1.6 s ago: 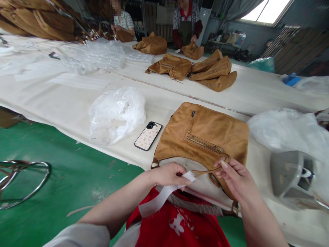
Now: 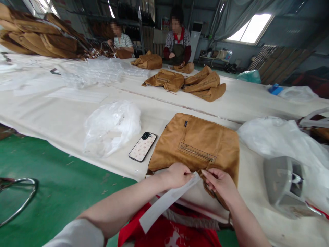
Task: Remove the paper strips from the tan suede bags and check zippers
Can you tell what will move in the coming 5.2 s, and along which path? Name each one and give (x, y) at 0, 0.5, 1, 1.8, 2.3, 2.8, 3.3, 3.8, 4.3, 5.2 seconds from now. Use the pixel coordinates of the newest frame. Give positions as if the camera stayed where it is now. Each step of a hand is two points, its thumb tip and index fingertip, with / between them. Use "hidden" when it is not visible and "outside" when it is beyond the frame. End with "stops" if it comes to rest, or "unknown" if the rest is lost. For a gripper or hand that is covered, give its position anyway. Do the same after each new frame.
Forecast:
white paper strip: (170, 198) (178, 190) (206, 165) (188, 184) (188, 184) (179, 193) (206, 163) (184, 192) (187, 189) (182, 181)
left hand: (195, 176)/(187, 185) (202, 168)/(197, 176) (207, 163)/(203, 170) (206, 161)/(205, 171) (208, 160)/(209, 169) (206, 161)/(206, 165) (206, 170)/(206, 166) (206, 162)/(204, 168) (206, 166)/(205, 172) (202, 162)/(203, 170)
right hand: (203, 170)/(205, 177) (209, 171)/(206, 162) (214, 170)/(213, 162) (215, 168)/(211, 162) (216, 165)/(213, 165) (208, 163)/(207, 168) (206, 164)/(208, 169) (209, 162)/(208, 169) (208, 160)/(208, 170) (309, 198)/(302, 199)

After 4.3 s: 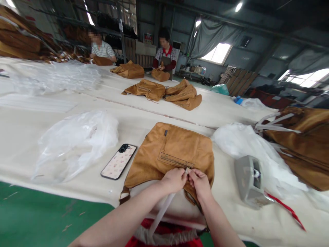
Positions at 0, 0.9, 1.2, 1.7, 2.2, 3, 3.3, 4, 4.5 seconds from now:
white paper strip: (168, 202) (163, 194) (163, 194) (160, 198) (157, 203) (158, 200) (162, 203) (157, 219) (164, 209)
piece of clear tape: hidden hidden (265, 191) (256, 213) (185, 172) hidden hidden hidden hidden
left hand: (185, 174)/(185, 180) (181, 170)/(183, 178) (181, 170)/(182, 178) (181, 170)/(181, 178) (180, 174)/(183, 179) (187, 168)/(181, 179) (186, 168)/(183, 181) (181, 181)/(183, 180) (185, 173)/(182, 183)
right hand: (186, 168)/(187, 177) (264, 188)/(260, 190) (271, 197)/(270, 199) (254, 208)/(256, 216) (186, 173)/(186, 180) (181, 175)/(181, 180) (181, 174)/(183, 181) (184, 173)/(186, 182) (183, 176)/(183, 183)

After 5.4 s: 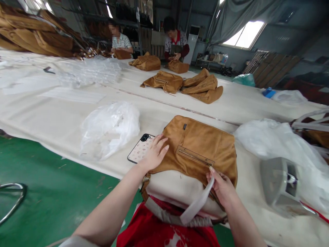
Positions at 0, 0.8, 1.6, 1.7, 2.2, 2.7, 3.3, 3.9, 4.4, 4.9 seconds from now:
white paper strip: (200, 200) (204, 175) stops
white paper strip: hidden hidden hidden (323, 218) (290, 166) (186, 207) (167, 207) (193, 196) (209, 183) (199, 204)
left hand: (167, 146)/(168, 140) (166, 147)/(160, 139) (199, 176)/(212, 170) (198, 173)/(211, 168) (214, 173)/(216, 167) (208, 170)/(204, 176) (201, 187)/(193, 190) (207, 190)/(211, 189) (208, 183)/(207, 185) (195, 206)/(188, 208)
right hand: (213, 168)/(211, 176) (219, 199)/(213, 198) unknown

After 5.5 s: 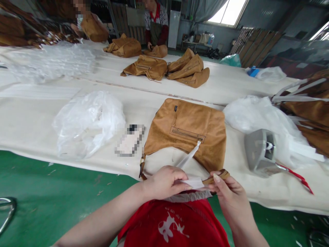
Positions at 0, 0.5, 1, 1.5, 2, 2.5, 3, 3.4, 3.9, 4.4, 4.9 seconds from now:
white paper strip: (192, 183) (190, 189) (168, 199) (169, 193) (178, 190) (179, 189) (182, 197) (177, 203) (182, 201) (180, 201) (178, 198)
left hand: (190, 189)/(187, 188) (189, 191)/(187, 192) (179, 191)/(172, 198) (179, 186)/(176, 192) (194, 188)/(186, 191) (197, 183)/(191, 188) (206, 185)/(198, 190) (207, 182)/(200, 190) (211, 178)/(205, 184) (211, 175)/(210, 176) (210, 175)/(208, 178)
right hand: (213, 177)/(211, 174) (213, 182)/(211, 191) (209, 188)/(203, 174) (205, 184)/(196, 182) (209, 186)/(200, 184) (212, 188)/(205, 181) (220, 189)/(224, 188) (217, 186)/(220, 186) (224, 191)/(223, 178) (221, 190)/(224, 180) (216, 184)/(208, 193)

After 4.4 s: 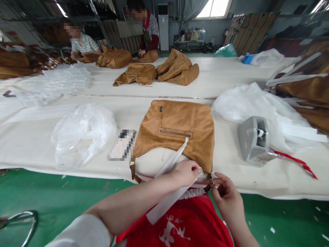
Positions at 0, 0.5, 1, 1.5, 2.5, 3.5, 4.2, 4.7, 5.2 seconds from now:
white paper strip: (171, 199) (169, 196) (168, 195) (201, 177) (163, 195) (199, 171) (202, 175) (200, 175) (170, 203)
piece of clear tape: hidden hidden hidden hidden hidden (272, 152) (215, 173) (201, 175) hidden
left hand: (201, 170)/(201, 172) (199, 171)/(199, 173) (199, 173)/(197, 176) (201, 187)/(200, 184) (197, 173)/(193, 179) (195, 170)/(193, 178) (199, 175)/(199, 184) (196, 180)/(197, 184) (202, 172)/(198, 184)
right hand: (210, 184)/(215, 174) (203, 179)/(197, 188) (200, 176)/(201, 191) (201, 177)/(203, 188) (200, 172)/(200, 183) (273, 156)/(275, 161) (219, 173)/(220, 182) (199, 176)/(203, 186) (198, 180)/(199, 186)

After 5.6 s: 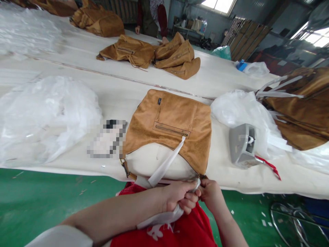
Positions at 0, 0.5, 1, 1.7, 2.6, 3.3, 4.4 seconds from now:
tan suede bag: (172, 123) (171, 123) (171, 123) (171, 125) (188, 60) (190, 137) (164, 132)
white paper strip: (167, 163) (167, 163) (167, 163) (167, 163) (147, 209) (161, 178) hidden
white paper strip: (167, 216) (196, 180) (193, 182) (173, 210) hidden hidden hidden
left hand: (196, 182)/(196, 193) (190, 186)/(189, 187) (189, 187)/(188, 187) (187, 186)/(185, 197) unknown
right hand: (193, 184)/(197, 194) (202, 180)/(197, 193) (196, 185)/(194, 194) (197, 183)/(198, 200) (197, 170)/(192, 152) (218, 163)/(221, 157) unknown

